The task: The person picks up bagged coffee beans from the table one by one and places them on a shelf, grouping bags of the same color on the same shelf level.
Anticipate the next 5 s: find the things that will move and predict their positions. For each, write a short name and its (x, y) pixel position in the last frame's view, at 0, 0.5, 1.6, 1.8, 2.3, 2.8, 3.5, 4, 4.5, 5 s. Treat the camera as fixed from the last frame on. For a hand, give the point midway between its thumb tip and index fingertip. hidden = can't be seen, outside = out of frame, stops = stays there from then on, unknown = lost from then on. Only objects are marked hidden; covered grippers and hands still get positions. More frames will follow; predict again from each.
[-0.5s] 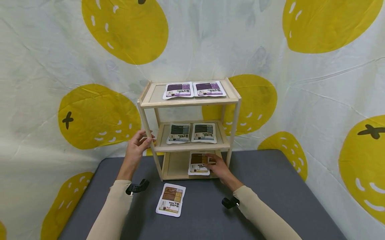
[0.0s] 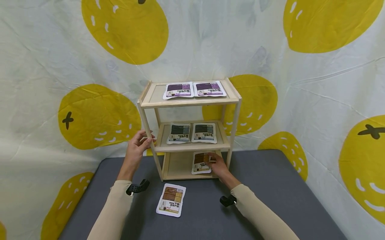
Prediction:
right hand: (211, 159) (215, 159) (204, 169) (201, 172) (194, 178) (190, 184) (183, 190) (179, 194) stops

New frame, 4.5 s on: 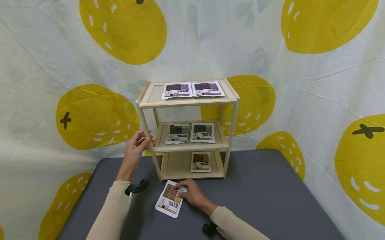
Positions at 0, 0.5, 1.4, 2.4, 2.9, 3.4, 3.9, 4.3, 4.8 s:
brown and white coffee bag: (171, 199) (174, 197) (175, 196) (176, 185) (178, 175) (179, 171) (178, 167) (177, 164) (178, 162)
right hand: (179, 193) (180, 193) (179, 194) (183, 183) (185, 174) (186, 169) (185, 165) (185, 162) (186, 161)

